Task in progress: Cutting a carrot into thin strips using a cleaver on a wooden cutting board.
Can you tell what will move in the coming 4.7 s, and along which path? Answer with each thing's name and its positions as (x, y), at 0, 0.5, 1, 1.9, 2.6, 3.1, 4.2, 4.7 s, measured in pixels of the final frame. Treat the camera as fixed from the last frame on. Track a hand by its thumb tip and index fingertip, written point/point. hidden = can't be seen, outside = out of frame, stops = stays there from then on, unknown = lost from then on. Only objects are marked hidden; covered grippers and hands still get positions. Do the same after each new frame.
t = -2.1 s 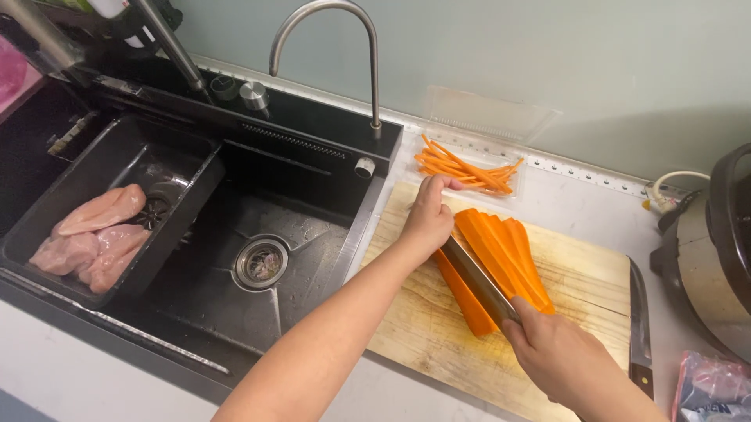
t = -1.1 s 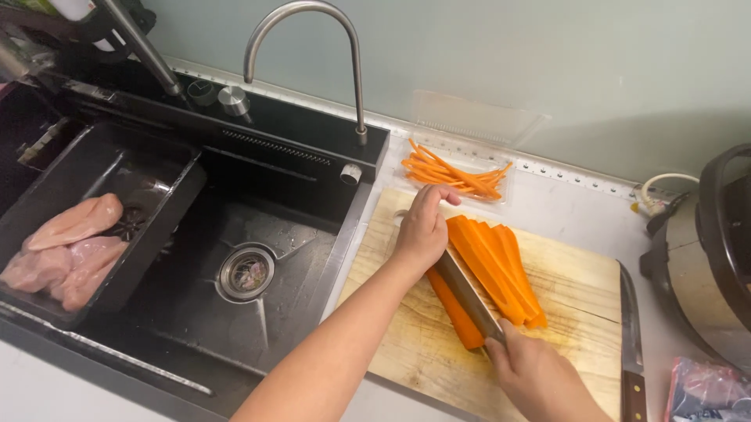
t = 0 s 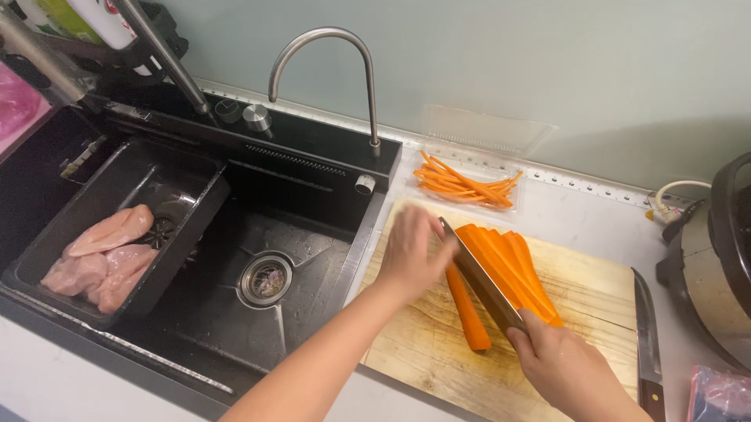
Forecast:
cleaver with dark handle and brass collar: (490, 290) (493, 270) (491, 291) (486, 293) (481, 300) (491, 282) (493, 278) (489, 286)
left hand: (453, 242)/(436, 232) (481, 325)/(471, 292) (465, 211)/(442, 189) (445, 219)/(449, 201) (439, 223)/(449, 204) (470, 300)/(438, 239) (450, 232)/(439, 222) (467, 215)/(453, 214)
right hand: (514, 334)/(525, 331) (516, 308)/(525, 306) (513, 330)/(524, 330) (507, 328)/(519, 332) (500, 339)/(512, 341) (511, 324)/(522, 328) (516, 318)/(526, 330) (508, 323)/(522, 338)

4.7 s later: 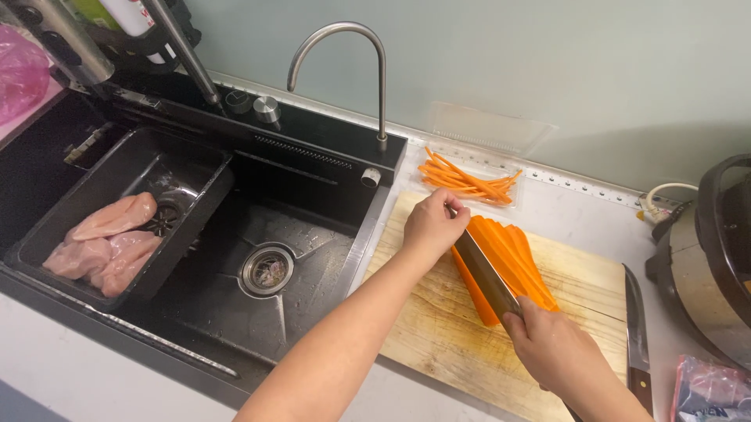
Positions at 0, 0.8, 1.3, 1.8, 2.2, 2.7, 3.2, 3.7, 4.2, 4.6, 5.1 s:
cleaver with dark handle and brass collar: (489, 279) (481, 279) (482, 278) (491, 278) (498, 302) (628, 300) (642, 309) (590, 311) (626, 294) (639, 297) (639, 297)
long carrot piece: (474, 291) (474, 291) (474, 291) (480, 304) (476, 315) (474, 270) (480, 286) (465, 274) stops
thin tapered carrot slice: hidden hidden hidden hidden hidden hidden (657, 293) (588, 285) (571, 249) (550, 313) (566, 387)
left hand: (468, 211)/(455, 210) (459, 212)/(451, 205) (458, 214)/(449, 207) (480, 313)/(474, 290) (467, 319)/(463, 302) (476, 276)/(476, 250) (491, 279)/(483, 250) (582, 284)/(600, 274) (596, 233)/(587, 234) (585, 283)/(580, 285) (611, 358)/(606, 358)
right hand: (508, 314)/(520, 329) (501, 315)/(515, 326) (500, 321)/(514, 322) (504, 314)/(507, 330) (512, 340)/(525, 353) (630, 358)/(650, 338) (626, 362)/(651, 343) (579, 365)/(584, 329) (608, 341)/(624, 319) (663, 370)/(662, 348) (664, 420)/(665, 394)

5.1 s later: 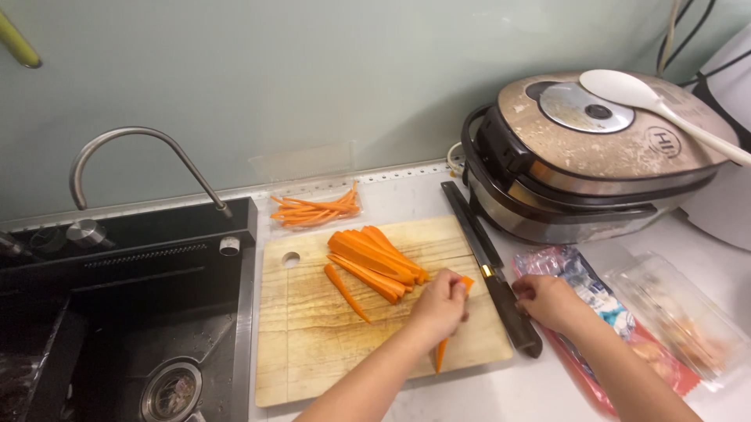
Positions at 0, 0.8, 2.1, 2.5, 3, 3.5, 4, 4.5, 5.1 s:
pointed knife with wooden handle: (492, 252) (492, 271) (315, 266) (327, 283) (309, 297) (301, 306) (341, 326) (390, 362) (308, 310)
thin tapered carrot slice: (451, 322) (454, 342) (326, 321) (333, 301) (337, 300) (341, 300) (344, 299) (338, 295) (343, 298)
left hand: (466, 283)/(465, 285) (470, 307)/(467, 303) (310, 317)/(297, 291) (316, 293)/(303, 285) (308, 283)/(302, 287) stops
right hand: (521, 305)/(517, 287) (504, 313)/(517, 294) (359, 286)/(359, 256) (372, 306)/(363, 274) (360, 316)/(345, 279) (353, 310)/(336, 285) (397, 322)/(374, 300) (449, 349)/(423, 327) (357, 314)/(341, 285)

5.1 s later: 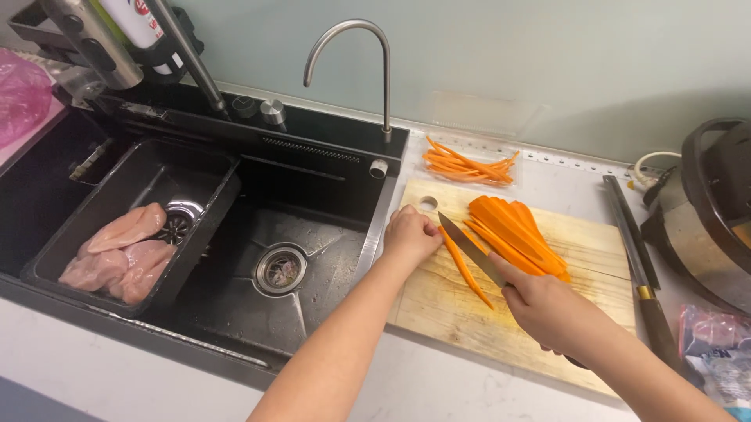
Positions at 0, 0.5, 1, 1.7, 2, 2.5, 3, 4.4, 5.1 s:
pointed knife with wooden handle: (481, 259) (475, 258) (487, 270) (564, 306) (563, 236) (567, 224) (595, 228) (587, 222) (514, 247)
thin tapered carrot slice: (464, 268) (463, 271) (465, 272) (464, 270) (479, 272) (457, 266) (480, 166) hidden hidden
stack of carrot slices: (516, 237) (516, 237) (516, 237) (516, 237) (516, 237) (516, 237) (516, 237) (563, 261) (567, 252)
left hand: (439, 238)/(432, 239) (439, 239)/(432, 239) (439, 236)/(434, 240) (445, 240)/(450, 227) (442, 255)/(460, 244) (435, 266)/(435, 248) (502, 195)/(510, 188) (533, 256)/(554, 256) (476, 292)/(468, 236)
right hand: (503, 287)/(488, 254) (500, 285)/(484, 254) (520, 291)/(494, 260) (621, 345)/(580, 305) (583, 267)/(579, 237) (578, 254)/(575, 230) (594, 258)/(600, 234) (576, 273)/(608, 226) (522, 281)/(521, 239)

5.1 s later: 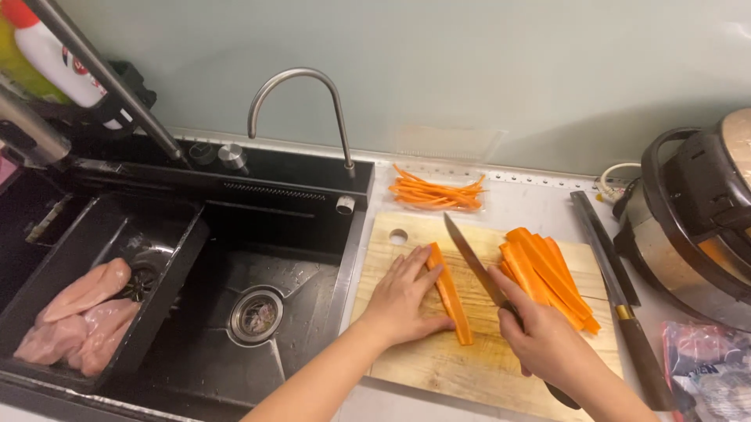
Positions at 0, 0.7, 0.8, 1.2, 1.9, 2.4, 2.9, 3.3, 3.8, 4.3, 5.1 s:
pointed knife with wooden handle: (485, 277) (457, 271) (456, 269) (479, 301) (551, 355) (461, 275) (465, 284) (508, 341) (538, 331) (460, 281) (478, 310)
right hand: (496, 313)/(491, 266) (480, 307)/(465, 266) (478, 297)/(461, 257) (514, 331)/(485, 294) (595, 395)/(552, 347) (480, 302)/(466, 269) (496, 311)/(473, 274) (544, 373)/(514, 329) (579, 372)/(540, 330) (480, 309)/(467, 274) (518, 344)/(485, 302)

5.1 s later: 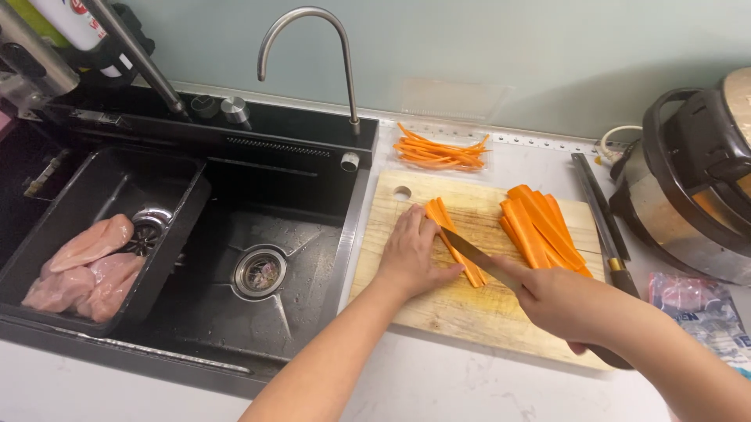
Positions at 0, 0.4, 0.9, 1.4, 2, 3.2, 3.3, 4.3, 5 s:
pointed knife with wooden handle: (483, 260) (525, 309) (548, 283) (508, 234) (496, 213) (452, 190) (468, 184) (587, 195) (556, 216)
flat carrot slice: (456, 243) (453, 242) (457, 249) (454, 256) (454, 239) (441, 236) (454, 241) (447, 139) (447, 139)
left hand: (458, 268)/(435, 226) (459, 268)/(434, 223) (425, 227)/(426, 212) (424, 240)/(452, 214) (407, 235)/(420, 211) (426, 247)/(440, 200) (432, 249)/(443, 218) (486, 182)/(495, 176) (466, 226)/(477, 226)
right hand: (521, 290)/(490, 254) (564, 333)/(529, 293) (590, 321)/(555, 281) (525, 266)/(519, 232) (494, 258)/(508, 217) (448, 248)/(462, 184) (453, 240)/(475, 185) (566, 230)/(595, 194) (556, 250)/(570, 211)

